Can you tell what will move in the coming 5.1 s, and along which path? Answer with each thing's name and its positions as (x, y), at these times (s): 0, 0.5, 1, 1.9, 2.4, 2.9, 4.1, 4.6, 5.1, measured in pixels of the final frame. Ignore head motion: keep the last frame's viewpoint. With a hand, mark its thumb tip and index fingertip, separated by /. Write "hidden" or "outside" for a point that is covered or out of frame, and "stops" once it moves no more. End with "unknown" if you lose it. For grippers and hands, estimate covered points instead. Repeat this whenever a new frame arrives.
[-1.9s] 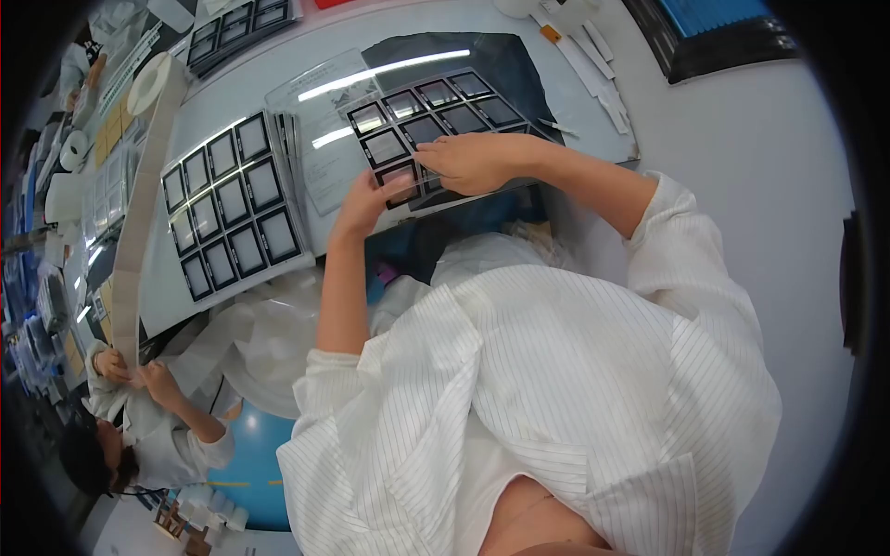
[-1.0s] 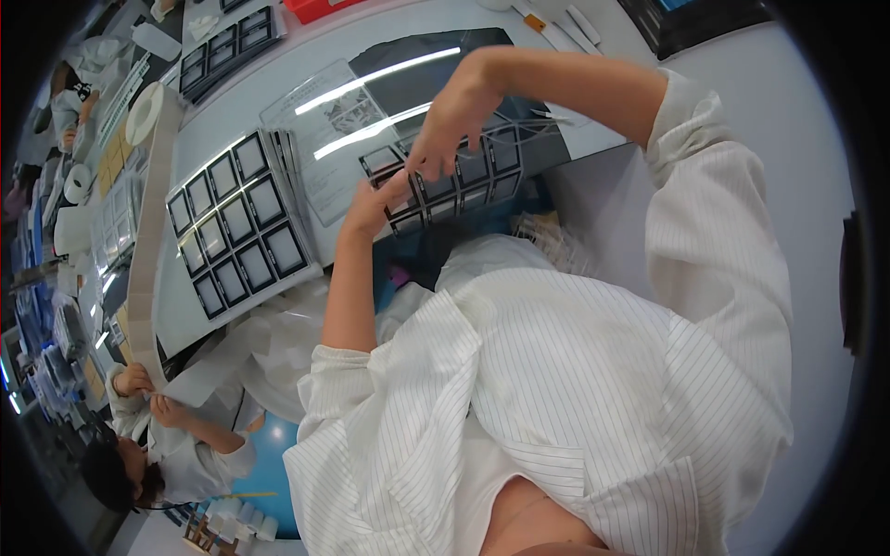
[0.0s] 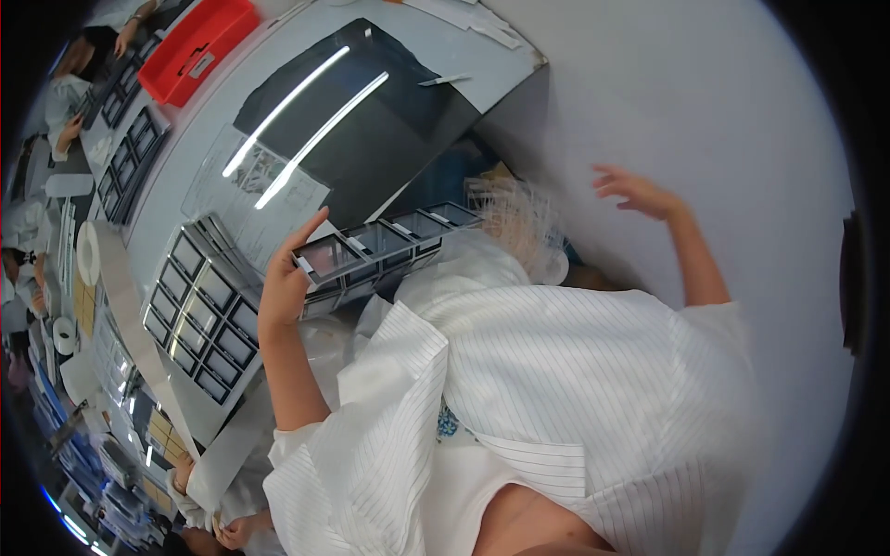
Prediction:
clear sheet of black rectangular frames: (382, 250) (385, 217) (276, 116) (284, 77) stops
clear sheet of black rectangular frames: (199, 311) (199, 311) (199, 311) (199, 311) (204, 324) (202, 317) (344, 186) (361, 196) (362, 191)
left hand: (325, 261)/(325, 221) (351, 199)/(361, 180) (213, 147)/(215, 142) (258, 291)/(223, 305) (249, 299)/(237, 307) (249, 301)/(242, 305) (356, 237)/(366, 242) (356, 251)/(367, 248) (355, 271)/(348, 235)
right hand: (607, 190)/(596, 171) (449, 245)/(421, 175) (293, 46)/(296, 57) (219, 224)/(199, 203) (207, 254)/(192, 217) (196, 234)/(191, 202) (371, 263)/(316, 202) (325, 187)/(324, 179) (392, 203)/(351, 183)

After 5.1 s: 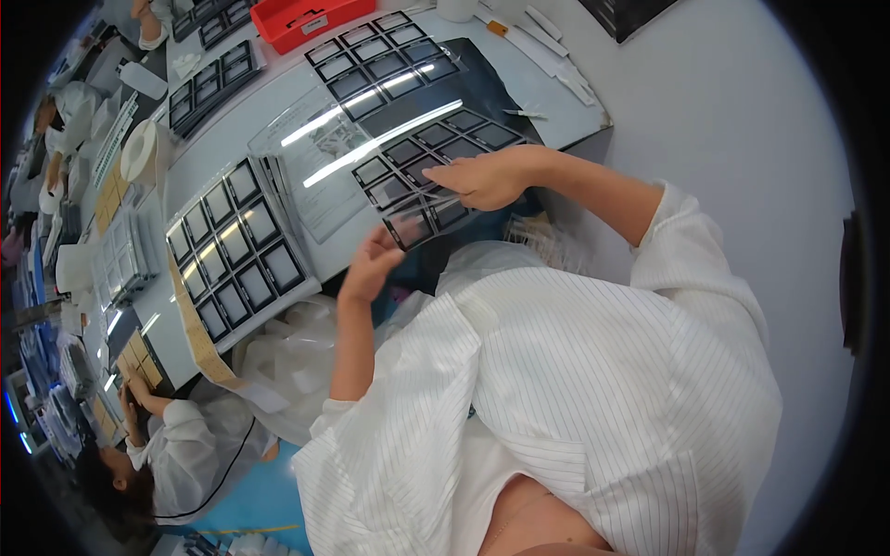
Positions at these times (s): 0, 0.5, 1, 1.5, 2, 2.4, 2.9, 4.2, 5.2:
clear sheet of black rectangular frames: (438, 174) (438, 204) (446, 242) (435, 238) (440, 176) (411, 141) (407, 48) (379, 64) (379, 64)
clear plastic trim lattice: hidden (489, 187) (519, 172) (538, 253) hidden hidden hidden hidden hidden
left hand: (403, 249)/(404, 216) (398, 225)/(398, 197) (386, 266)/(394, 247) (399, 223)/(411, 198) (390, 152)/(406, 139) (366, 122)/(379, 121) (355, 111)/(362, 118) (335, 133)/(326, 136) (302, 250)/(269, 255)
right hand: (461, 192)/(427, 167) (482, 202)/(436, 195) (617, 96)/(556, 97) (559, 290)/(574, 264) (483, 168)/(469, 152) (459, 123)/(447, 108) outside/(451, 1) (329, 116)/(322, 109) (248, 182)/(251, 145)

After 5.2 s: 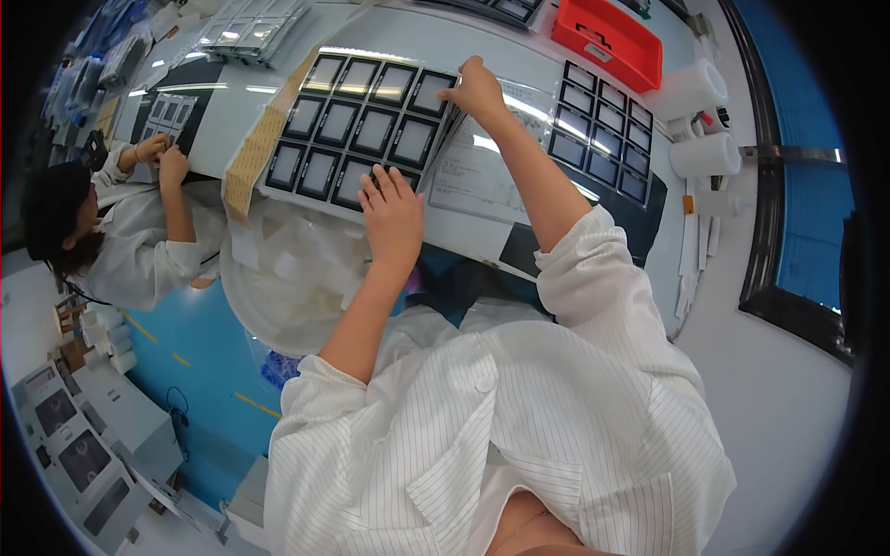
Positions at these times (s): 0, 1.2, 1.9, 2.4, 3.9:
clear sheet of black rectangular frames: (357, 132) (594, 290) (573, 312) (573, 311) (567, 348)
left hand: (416, 196)/(390, 171) (547, 285)/(543, 292) (501, 305)/(518, 279) (501, 300)/(515, 292) (517, 304)/(542, 289)
right hand: (433, 97)/(465, 74) (534, 313)/(558, 254) (540, 334)/(534, 312) (574, 340)/(559, 296) (620, 485)/(615, 462)

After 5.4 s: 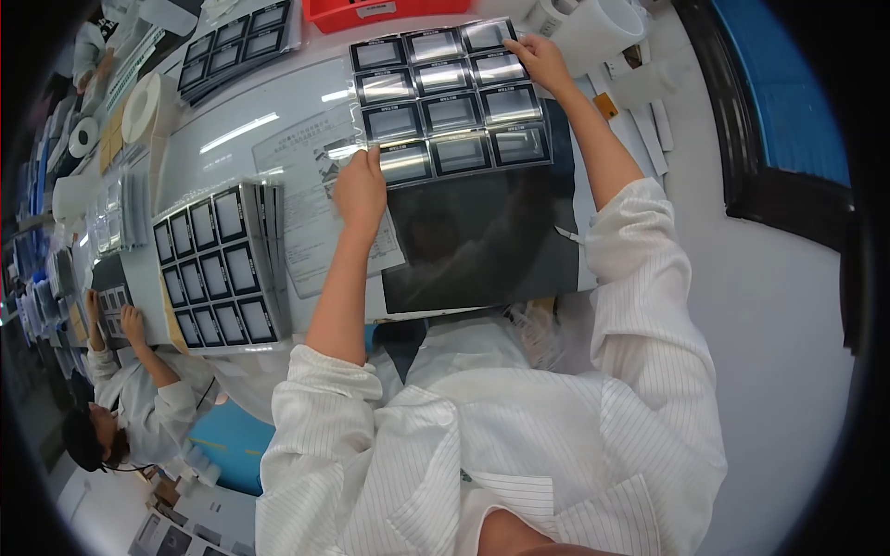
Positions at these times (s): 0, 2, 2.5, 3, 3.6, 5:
clear sheet of black rectangular frames: (213, 270) (206, 278) (180, 332) (412, 325) (444, 351) (465, 369)
left hand: (377, 147)/(370, 166) (251, 265)/(246, 274) (154, 377)/(139, 401) (344, 330)/(351, 333) (433, 341)/(440, 350) (420, 347)/(432, 328)
right hand: (503, 42)/(516, 55) (225, 190)/(238, 156) (187, 199)/(188, 192) (306, 302)/(290, 269) (435, 375)/(448, 333) (468, 388)/(461, 342)

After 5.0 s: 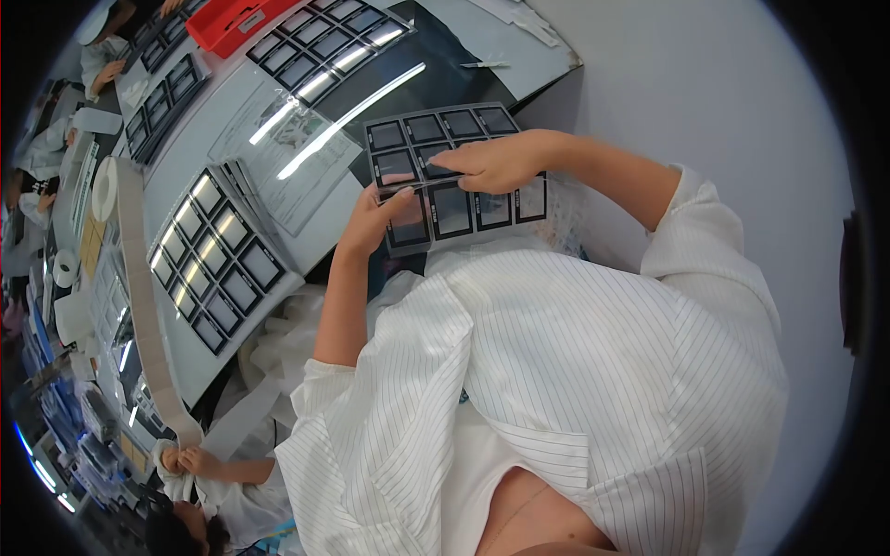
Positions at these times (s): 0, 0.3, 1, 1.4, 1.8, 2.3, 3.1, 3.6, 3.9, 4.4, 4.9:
clear sheet of black rectangular frames: (452, 174) (443, 160) (455, 159) (463, 181) (442, 168) (432, 196) (466, 207) (525, 196) (438, 155) (305, 101) (336, 98)
clear plastic trim lattice: hidden hidden (451, 175) (439, 125) (460, 132) (488, 136) (543, 148) (577, 125) (568, 142) hidden hidden
left hand: (408, 191)/(412, 182) (414, 176)/(419, 167) (438, 185)/(445, 169) (432, 196)/(439, 175) (409, 174)/(413, 163) (387, 216)/(403, 196) (445, 193)/(465, 180) (481, 208)/(489, 194) (404, 174)/(424, 154) (246, 116)/(264, 85) (265, 112)/(283, 80)
right hand: (466, 185)/(436, 162) (466, 185)/(437, 162) (487, 178)/(446, 164) (502, 152)/(453, 146) (477, 148)/(430, 151) (651, 75)/(582, 75) (654, 182)/(623, 159) (585, 131)/(593, 103) (637, 131)/(634, 142) (624, 191)/(619, 200) (500, 111)/(463, 104)

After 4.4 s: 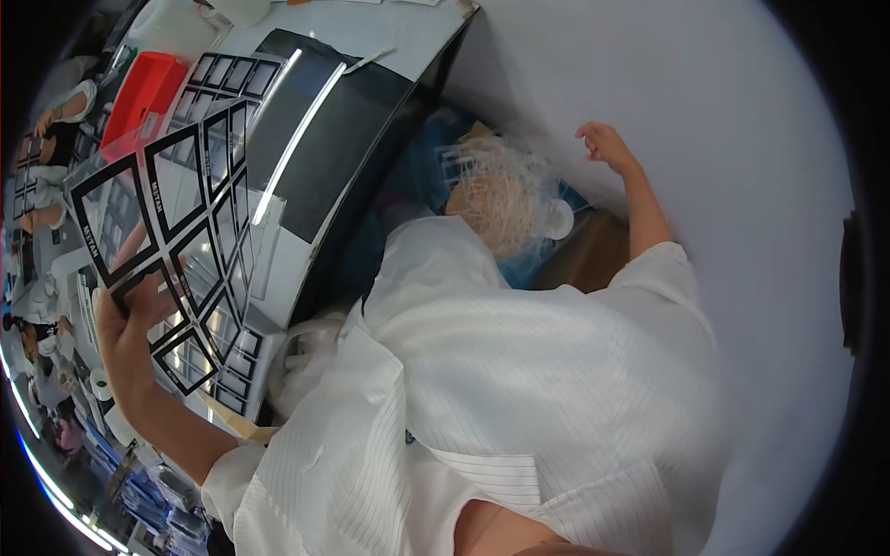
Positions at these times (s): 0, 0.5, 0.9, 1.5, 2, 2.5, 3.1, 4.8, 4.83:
clear sheet of black rectangular frames: (181, 236) (189, 238) (185, 233) (200, 122) (215, 119) stops
left hand: (146, 281)/(147, 246) (148, 287)/(154, 238) (168, 279)/(170, 240) (219, 202)/(233, 190) (216, 187)/(230, 198) (213, 184)/(224, 200) (219, 184)/(223, 201) (197, 168)/(207, 168) (198, 168)/(207, 168)
right hand: (582, 127)/(579, 138) (376, 120)/(349, 122) (224, 86)/(204, 79) (191, 36)/(202, 41) (205, 61)/(218, 56) (206, 61)/(220, 56) (221, 56)/(232, 43) (256, 69)/(267, 65) (257, 69)/(268, 65)

